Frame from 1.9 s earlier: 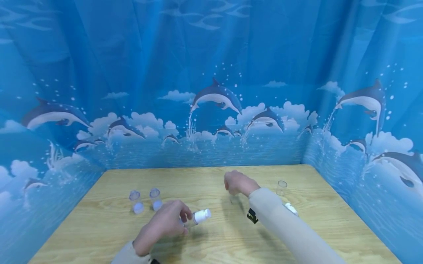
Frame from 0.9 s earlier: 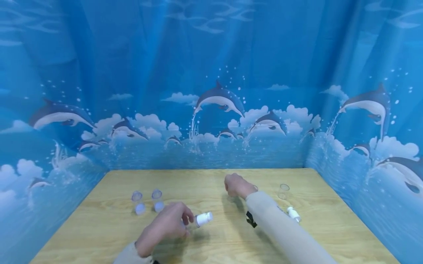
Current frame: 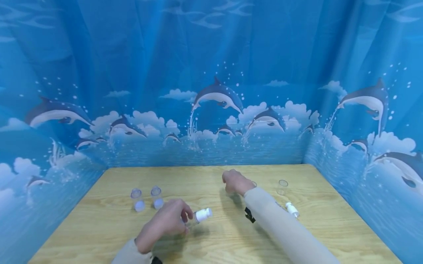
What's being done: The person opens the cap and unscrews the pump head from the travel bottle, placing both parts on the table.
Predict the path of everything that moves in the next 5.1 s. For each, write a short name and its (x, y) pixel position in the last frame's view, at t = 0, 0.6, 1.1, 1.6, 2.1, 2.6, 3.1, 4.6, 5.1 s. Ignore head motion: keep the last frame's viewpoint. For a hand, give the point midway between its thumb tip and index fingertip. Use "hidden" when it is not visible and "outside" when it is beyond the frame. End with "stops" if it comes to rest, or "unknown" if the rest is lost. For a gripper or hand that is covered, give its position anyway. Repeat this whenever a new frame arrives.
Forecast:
right hand: (226, 186) (216, 186) (206, 206) (202, 221) (202, 223) (200, 222) (201, 224) (202, 216) (202, 219)

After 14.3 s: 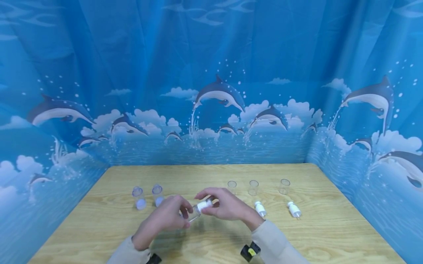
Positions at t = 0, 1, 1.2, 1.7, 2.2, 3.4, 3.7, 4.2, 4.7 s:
white pump head: (204, 205) (206, 206) (206, 206) (207, 205) (214, 200) (233, 200) (234, 203) stops
right hand: (198, 206) (199, 209) (200, 210) (202, 209) (209, 205) (227, 203) stops

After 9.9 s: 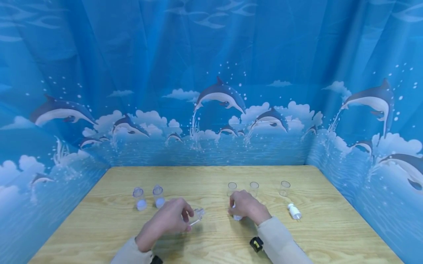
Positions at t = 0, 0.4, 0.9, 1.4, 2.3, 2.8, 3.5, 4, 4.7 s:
clear travel bottle body: (196, 216) (196, 216) (196, 216) (196, 216) (195, 215) (189, 201) (182, 196) stops
right hand: (229, 212) (229, 212) (229, 212) (229, 212) (230, 211) (230, 207) (231, 205) (231, 204) (235, 202)

